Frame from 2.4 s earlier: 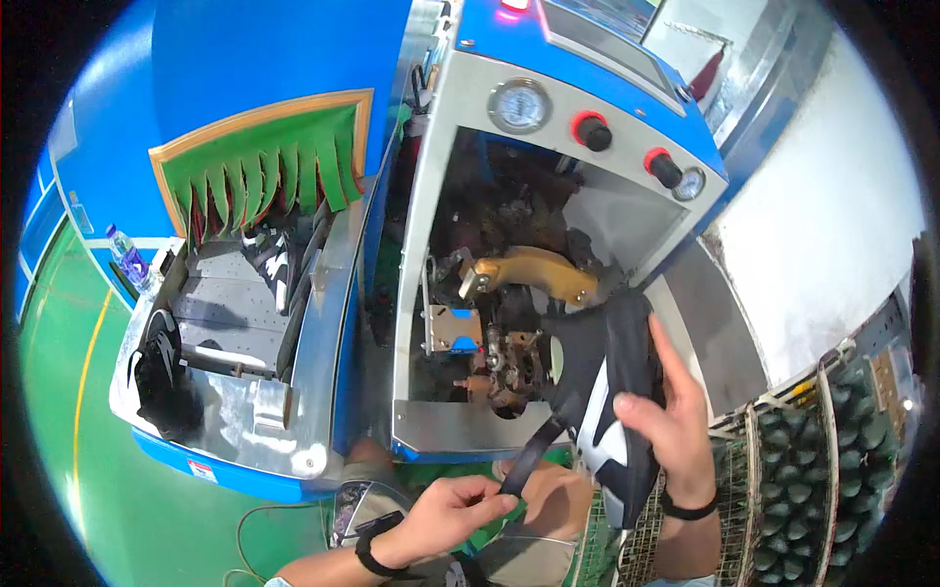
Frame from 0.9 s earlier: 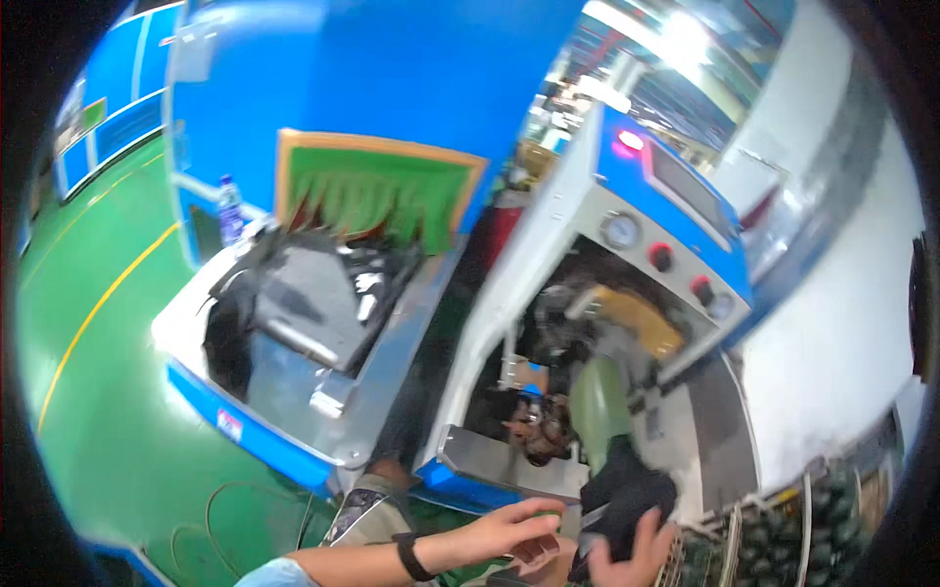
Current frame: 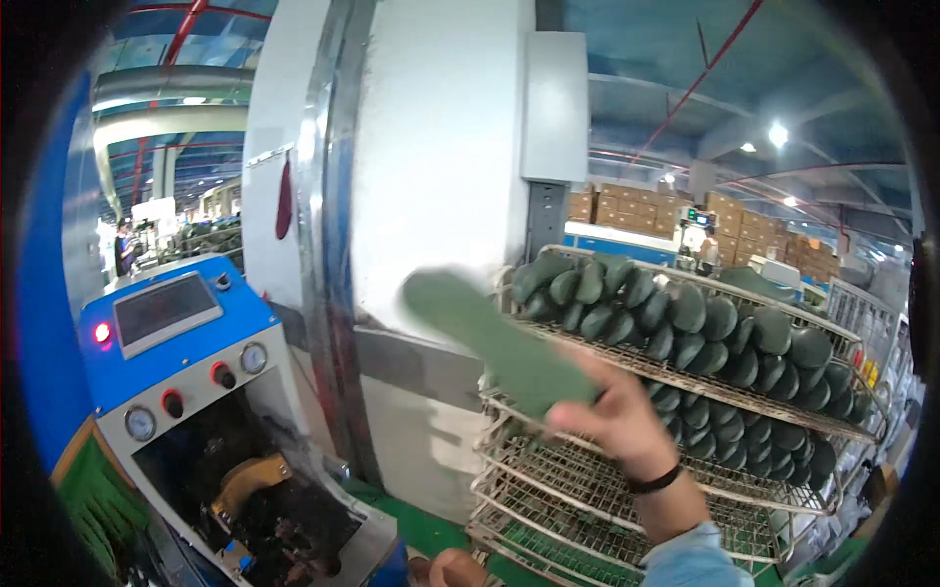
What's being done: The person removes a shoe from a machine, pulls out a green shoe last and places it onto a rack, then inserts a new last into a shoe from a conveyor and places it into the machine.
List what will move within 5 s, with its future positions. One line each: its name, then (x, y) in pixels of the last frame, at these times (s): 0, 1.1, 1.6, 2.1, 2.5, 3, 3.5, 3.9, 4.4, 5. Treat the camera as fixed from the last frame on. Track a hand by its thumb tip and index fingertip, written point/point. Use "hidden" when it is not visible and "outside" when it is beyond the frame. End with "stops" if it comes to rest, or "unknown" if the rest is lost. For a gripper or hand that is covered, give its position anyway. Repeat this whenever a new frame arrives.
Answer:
black sneaker with white logo and strap: outside outside outside outside outside outside outside outside outside (312, 505)
green shoe last: hidden hidden hidden hidden hidden hidden hidden hidden outside (270, 514)
right hand: (558, 412)/(553, 346) (676, 243)/(672, 236) (507, 492)/(507, 502) outside outside outside outside outside outside (289, 505)/(270, 450)

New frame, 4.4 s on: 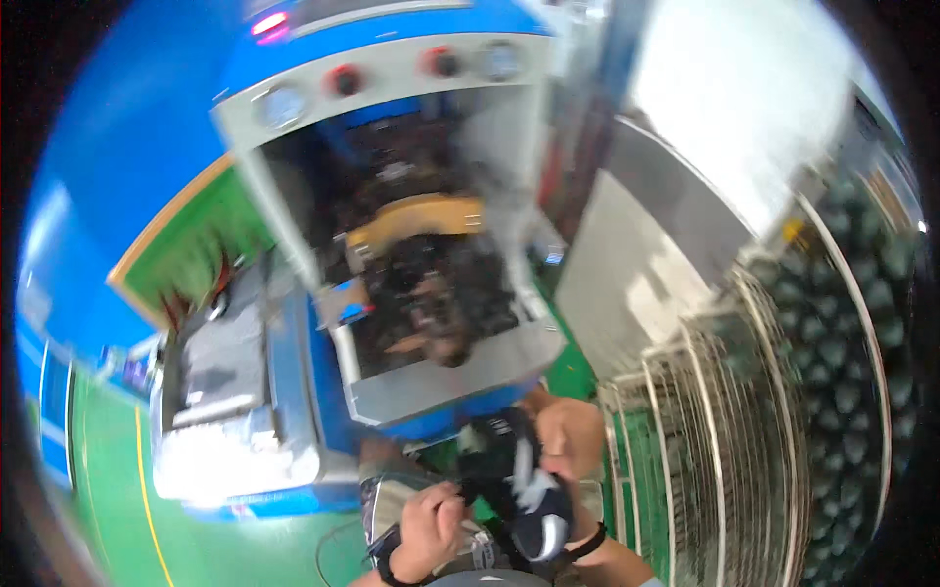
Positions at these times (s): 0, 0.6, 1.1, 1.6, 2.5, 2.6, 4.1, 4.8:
black sneaker with white logo and strap: (519, 481) (470, 277) (458, 340) (505, 442) (467, 274) (471, 271) (463, 485) (529, 496)
green shoe last: (473, 439) (411, 267) (414, 333) (490, 431) (413, 269) (416, 266) (441, 291) (749, 433)
left hand: (457, 497)/(459, 504) (468, 490)/(470, 491) (442, 461)/(444, 471) (487, 524)/(474, 509) (459, 474)/(465, 476) (459, 473)/(466, 475) (451, 477)/(453, 473) (493, 533)/(488, 516)
right hand: (532, 475)/(508, 455) (444, 264)/(455, 185) (454, 351)/(456, 271) (549, 431)/(504, 394) (443, 271)/(448, 196) (441, 276)/(441, 202) (469, 314)/(468, 297) (753, 431)/(762, 434)

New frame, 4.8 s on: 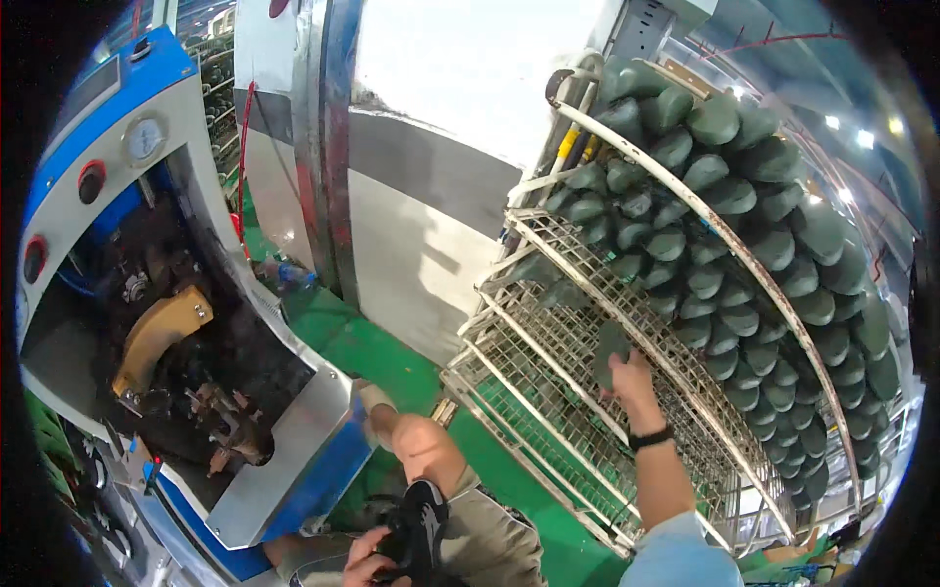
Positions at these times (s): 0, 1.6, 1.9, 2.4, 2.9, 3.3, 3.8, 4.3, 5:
black sneaker with white logo and strap: hidden (197, 563) (297, 581) (234, 480) (176, 406) (199, 374) (252, 484) (361, 570) (366, 539)
green shoe last: (611, 352) hidden hidden hidden hidden hidden hidden hidden (580, 317)
green shoe last: hidden hidden (291, 563) (231, 436) (178, 387) (180, 394) (182, 403) (193, 413) (609, 324)
left hand: (408, 582)/(392, 570) outside outside/(301, 551) (331, 560)/(341, 560) (253, 477)/(267, 485) (261, 474)/(279, 470) (273, 514)/(309, 492) (380, 568)/(381, 553) outside
right hand: (613, 350)/(627, 345) (266, 575)/(228, 524) (348, 539)/(330, 517) (290, 443)/(264, 360) (195, 384)/(174, 311) (193, 355)/(167, 295) (307, 480)/(277, 440) (200, 438)/(196, 401) (612, 348)/(630, 336)

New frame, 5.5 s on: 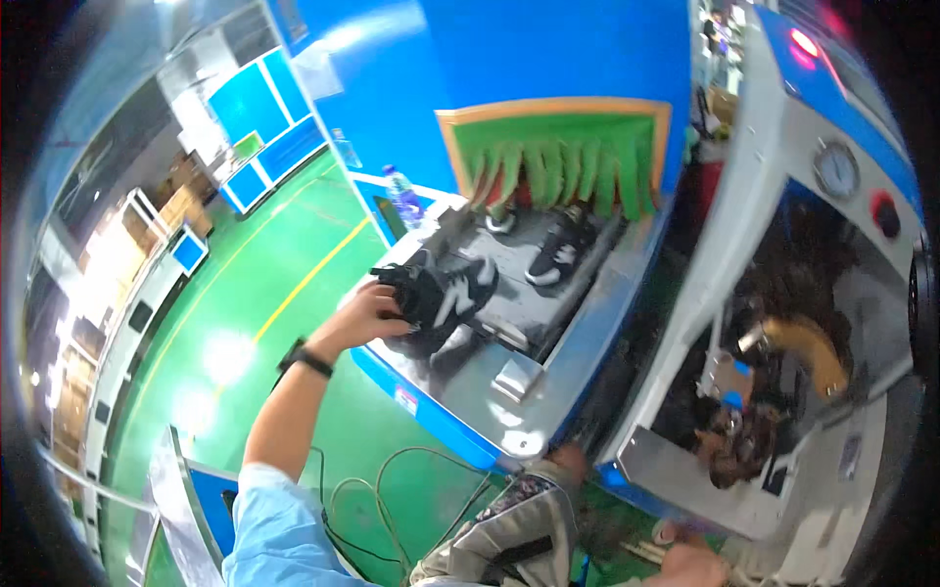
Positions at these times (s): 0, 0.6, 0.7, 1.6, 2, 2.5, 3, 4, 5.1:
black sneaker with white logo and strap: (416, 311) (237, 468) (194, 527) hidden hidden hidden hidden hidden hidden
black sneaker with white logo and strap: (448, 293) (257, 477) (209, 528) hidden hidden hidden hidden hidden hidden
black sneaker with white logo and strap: (558, 249) (558, 249) (558, 249) (562, 239) (562, 430) (697, 578) (815, 425) (804, 492) outside
green shoe last: hidden hidden hidden hidden hidden (713, 522) (783, 385) (807, 400) hidden
left hand: (406, 331)/(398, 324) (249, 505)/(240, 503) (208, 548)/(201, 549) (568, 263)/(542, 249) (538, 447)/(556, 411) (640, 554)/(634, 561) (637, 554)/(622, 565) (663, 557)/(670, 559) (601, 573)/(602, 560)
right hand: outside (651, 532)/(657, 520) (619, 529)/(626, 515) (632, 579)/(639, 567) (597, 532)/(664, 474) outside/(742, 529) (812, 416)/(839, 339) (762, 537)/(819, 492) unknown

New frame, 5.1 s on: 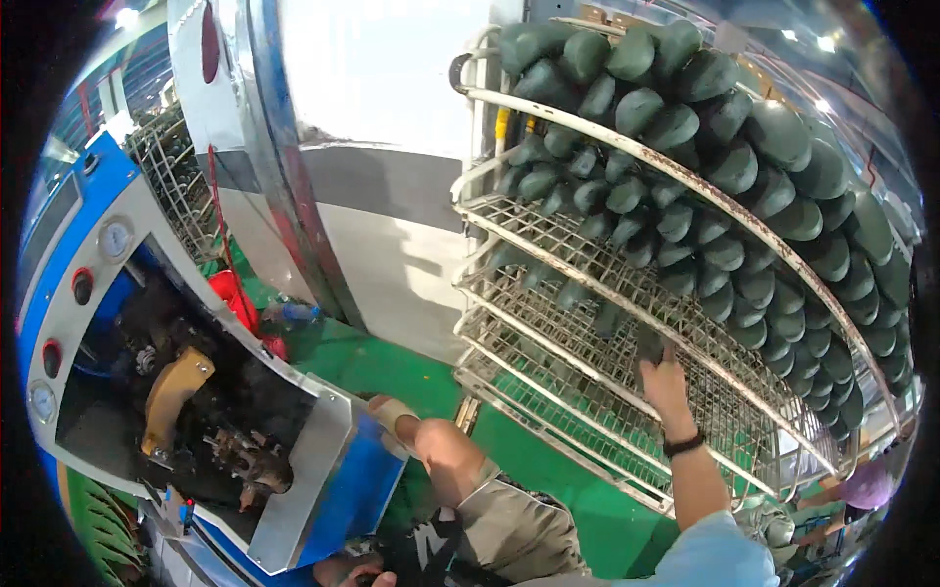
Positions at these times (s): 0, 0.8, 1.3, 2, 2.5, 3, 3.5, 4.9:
black sneaker with white logo and strap: outside outside outside (358, 574) (292, 473) (218, 407) (217, 389) (435, 556)
green shoe last: (649, 348) hidden hidden hidden hidden hidden hidden (617, 344)
green shoe last: hidden hidden hidden outside (259, 471) (196, 428) hidden (580, 398)
right hand: (639, 366)/(657, 349) (465, 452)/(453, 447) (396, 498)/(383, 491) (367, 568)/(336, 542) (290, 465)/(263, 401) (196, 418)/(178, 367) (187, 397)/(152, 356) (589, 442)/(601, 387)

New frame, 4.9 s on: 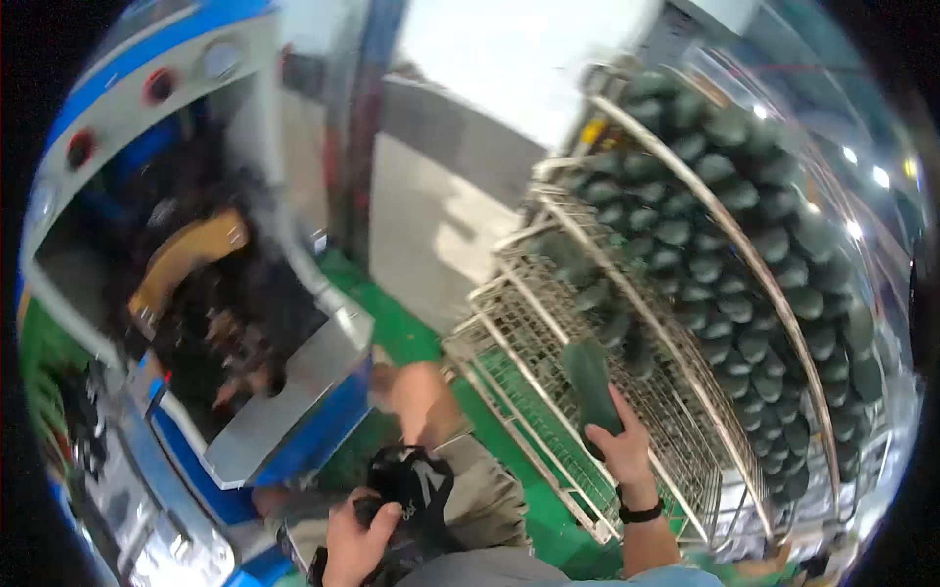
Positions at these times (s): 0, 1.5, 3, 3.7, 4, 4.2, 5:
black sneaker with white logo and strap: (411, 506) (225, 540) (167, 577) (167, 577) (164, 576) (163, 578) outside
left hand: (400, 508)/(384, 501) (181, 570)/(183, 562) unknown
right hand: (589, 435)/(611, 390) (498, 458)/(496, 447) (442, 432)/(430, 415) (438, 439)/(429, 425) (429, 456)/(418, 440) (422, 465)/(411, 450) (387, 462)/(371, 447)

